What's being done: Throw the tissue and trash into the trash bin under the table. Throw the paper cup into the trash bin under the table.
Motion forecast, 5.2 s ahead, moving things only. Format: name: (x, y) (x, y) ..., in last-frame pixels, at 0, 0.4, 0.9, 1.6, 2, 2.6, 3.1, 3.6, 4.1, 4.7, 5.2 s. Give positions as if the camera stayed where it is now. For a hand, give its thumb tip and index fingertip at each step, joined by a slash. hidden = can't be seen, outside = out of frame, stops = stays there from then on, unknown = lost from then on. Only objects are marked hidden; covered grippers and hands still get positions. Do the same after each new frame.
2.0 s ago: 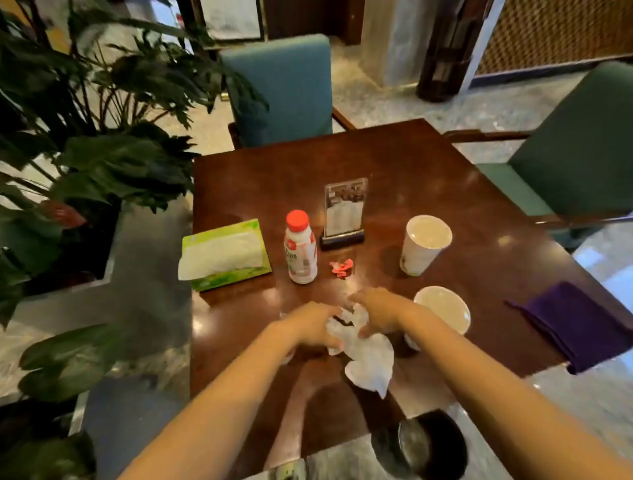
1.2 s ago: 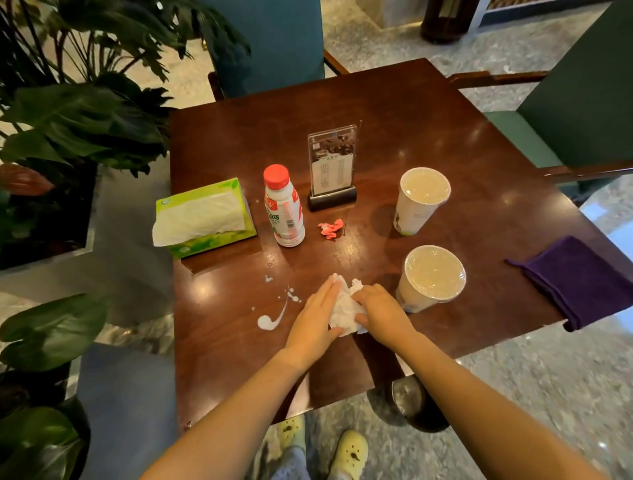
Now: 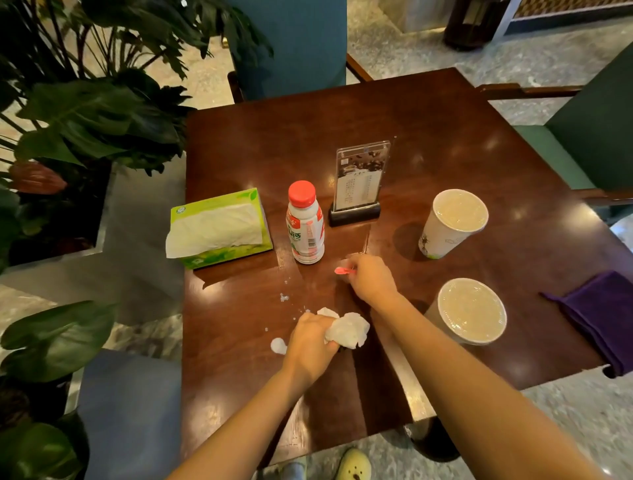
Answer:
crumpled white tissue: (345, 330) (345, 326) (354, 328) (382, 315) (414, 315) (547, 443) (437, 413) (431, 417) (421, 417) stops
red wrapper scrap: (343, 270) (357, 319) (356, 327) (382, 317) (411, 315) (513, 451) (418, 423) (416, 428) stops
white paper cup: (466, 313) (466, 313) (466, 313) (450, 311) (502, 318) outside (455, 438) (440, 433) (435, 413) stops
left hand: (333, 335)/(341, 338) (362, 333)/(367, 321) (356, 323)/(361, 309) (384, 317)/(389, 305) (424, 315)/(421, 304) (552, 458)/(552, 439) (443, 420)/(438, 406) (433, 418)/(428, 404) (480, 444)/(471, 430) (497, 336)/(483, 313) (463, 343)/(453, 296)
right hand: (350, 270)/(347, 264) (364, 331)/(354, 306) (378, 351)/(361, 315) (451, 340)/(466, 278) (506, 339)/(542, 270) outside (449, 446)/(489, 435) (438, 441)/(471, 435) (484, 476)/(501, 454) (594, 385)/(594, 373) (445, 248)/(476, 188)

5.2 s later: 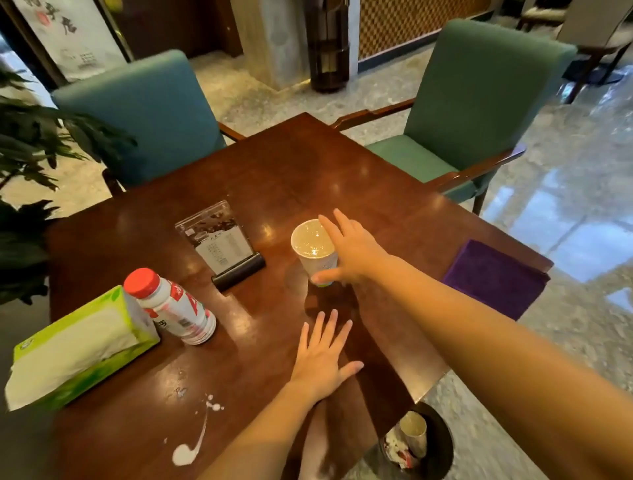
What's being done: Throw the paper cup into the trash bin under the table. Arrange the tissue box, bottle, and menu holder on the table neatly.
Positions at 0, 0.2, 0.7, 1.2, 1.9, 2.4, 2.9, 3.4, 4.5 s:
white paper cup: (315, 250) (314, 253) (410, 292) (484, 435) (416, 441) (401, 446) (401, 446) (401, 446) hidden
left hand: (364, 364)/(350, 317) (364, 363)/(350, 317) (396, 366)/(388, 323) (429, 372)/(423, 336) (427, 372)/(424, 335) (428, 373)/(423, 336) (421, 378)/(416, 343) (279, 334)/(277, 286) (109, 353)/(72, 297)
right hand: (311, 279)/(321, 214) (301, 265)/(309, 217) (409, 315)/(413, 243) (478, 466)/(503, 397) (404, 450)/(436, 418) (408, 464)/(429, 425) (473, 468)/(463, 412) (342, 335)/(329, 259) (161, 329)/(154, 285)

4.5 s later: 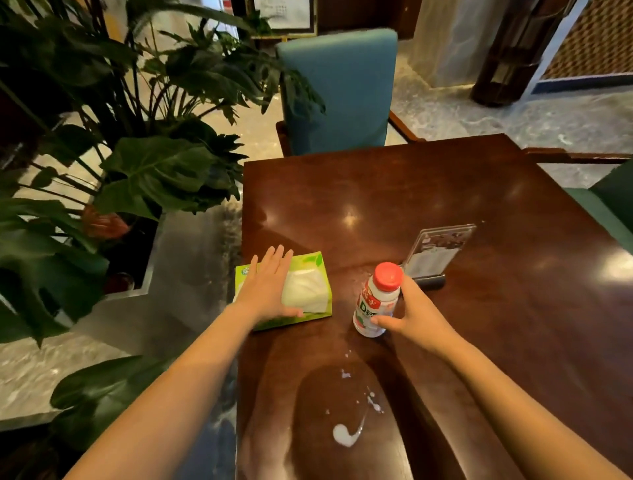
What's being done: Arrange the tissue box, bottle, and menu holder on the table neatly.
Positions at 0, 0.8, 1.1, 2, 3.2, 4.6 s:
green tissue box: (285, 290) (284, 294) (280, 265) (281, 218) stops
white bottle with red cap: (377, 301) (364, 279) (350, 242) (342, 195) stops
clear acrylic menu holder: (433, 257) (433, 257) (433, 257) (433, 257) (429, 259) (393, 196)
left hand: (306, 312)/(290, 248) (298, 302)/(294, 267) (291, 270)/(288, 239) (289, 228)/(289, 195) (412, 260)/(403, 232) (379, 198)/(377, 198)
right hand: (372, 320)/(377, 277) (355, 289)/(363, 257) (343, 248)/(350, 221) (330, 196)/(345, 179) (422, 241)/(420, 231) (407, 165)/(400, 162)

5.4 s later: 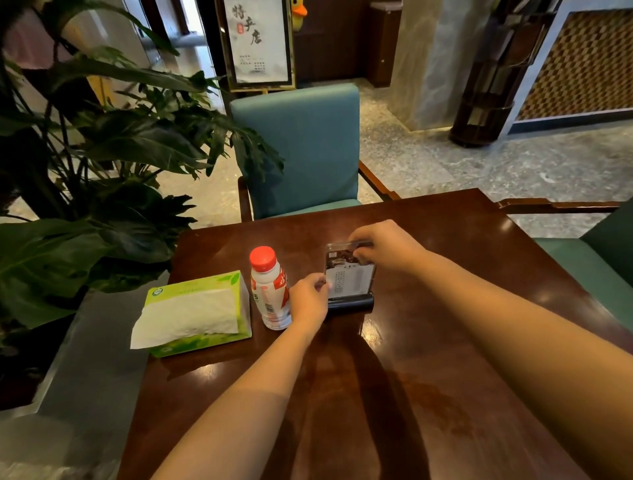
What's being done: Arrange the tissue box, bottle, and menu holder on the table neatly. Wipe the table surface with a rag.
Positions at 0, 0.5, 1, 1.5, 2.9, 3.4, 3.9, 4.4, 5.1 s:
purple rag: hidden hidden hidden hidden outside outside outside outside (456, 419)
left hand: (328, 281)/(326, 277) (329, 278)/(325, 276) (327, 282)/(317, 278) (343, 330)/(333, 303) outside outside outside outside (431, 422)/(421, 383)
right hand: (355, 250)/(346, 244) (355, 247)/(344, 243) (357, 249)/(357, 204) (387, 326)/(408, 274) outside outside outside outside (490, 397)/(468, 375)

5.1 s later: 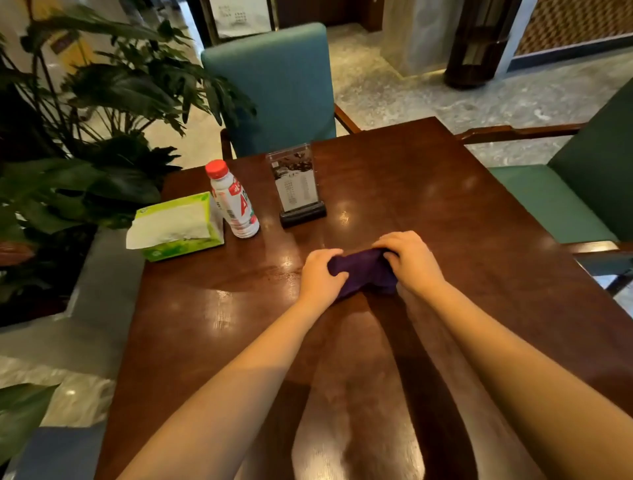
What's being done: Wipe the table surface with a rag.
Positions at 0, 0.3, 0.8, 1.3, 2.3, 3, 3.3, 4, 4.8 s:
purple rag: (363, 272) (357, 278) (357, 287) (353, 286) (198, 303) (178, 392) (204, 422) (242, 477) (242, 375)
left hand: (344, 275)/(342, 253) (339, 287)/(321, 267) (341, 289)/(338, 273) (247, 300)/(239, 276) (157, 371)/(147, 347) outside/(136, 470) outside outside/(148, 467) (189, 450)/(177, 417)
right hand: (388, 254)/(376, 243) (378, 282)/(395, 263) (387, 296)/(390, 274) (327, 297)/(334, 263) (172, 320)/(175, 289) (148, 421)/(149, 380) (177, 446)/(175, 400) outside/(204, 464) (217, 396)/(214, 357)

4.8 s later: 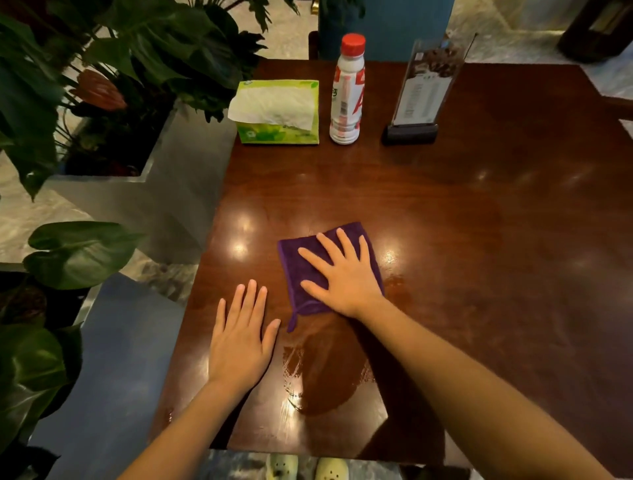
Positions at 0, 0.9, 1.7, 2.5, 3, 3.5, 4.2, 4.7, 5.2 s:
purple rag: (329, 269) (482, 342) (261, 383) (398, 402) (370, 425) (401, 441) (403, 373) (412, 349) (343, 281)
left hand: (275, 318)/(260, 289) (276, 320)/(258, 286) (238, 324)/(238, 290) (229, 374)/(218, 330) (348, 384)/(354, 343) (371, 423)/(388, 387) (366, 373)/(370, 359) (271, 341)/(257, 301) (266, 344)/(251, 301)
right hand: (304, 281)/(302, 246) (451, 337)/(463, 305) (217, 397)/(240, 343) (360, 408)/(382, 366) (419, 413)/(412, 374) (439, 417)/(427, 399) (449, 382)/(440, 365) (410, 365)/(392, 334) (323, 293)/(330, 271)

